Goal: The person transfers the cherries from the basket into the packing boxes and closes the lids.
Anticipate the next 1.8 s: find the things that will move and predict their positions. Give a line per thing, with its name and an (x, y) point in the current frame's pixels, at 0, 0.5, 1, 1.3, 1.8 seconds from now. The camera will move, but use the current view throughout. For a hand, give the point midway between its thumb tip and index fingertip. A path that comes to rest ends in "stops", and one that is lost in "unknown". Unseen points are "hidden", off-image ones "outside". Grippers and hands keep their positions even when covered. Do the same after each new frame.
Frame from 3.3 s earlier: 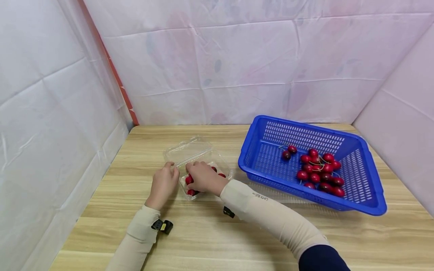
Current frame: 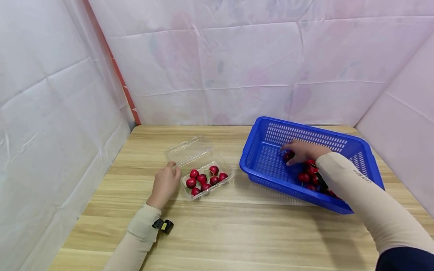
red and dark cherry pair: (290, 155) (288, 155) (287, 155) (286, 153) (285, 147)

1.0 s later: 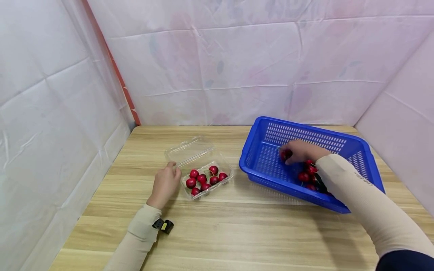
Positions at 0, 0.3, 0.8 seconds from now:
right hand: (292, 161) (291, 159) (289, 151)

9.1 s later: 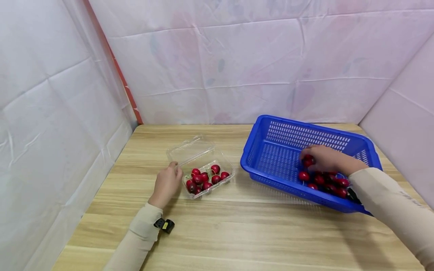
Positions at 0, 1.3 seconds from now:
small bunch of red cherries: (309, 160) (289, 148)
right hand: (314, 166) (293, 154)

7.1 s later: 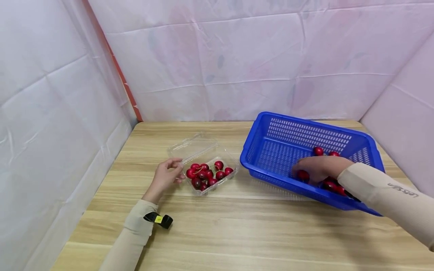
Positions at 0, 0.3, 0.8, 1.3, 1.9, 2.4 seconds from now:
pair of red cherries: (304, 176) (302, 176) (303, 173) (301, 170) (294, 159) (285, 148)
right hand: (310, 186) (311, 185) (306, 177) (305, 170) (303, 158) (296, 146)

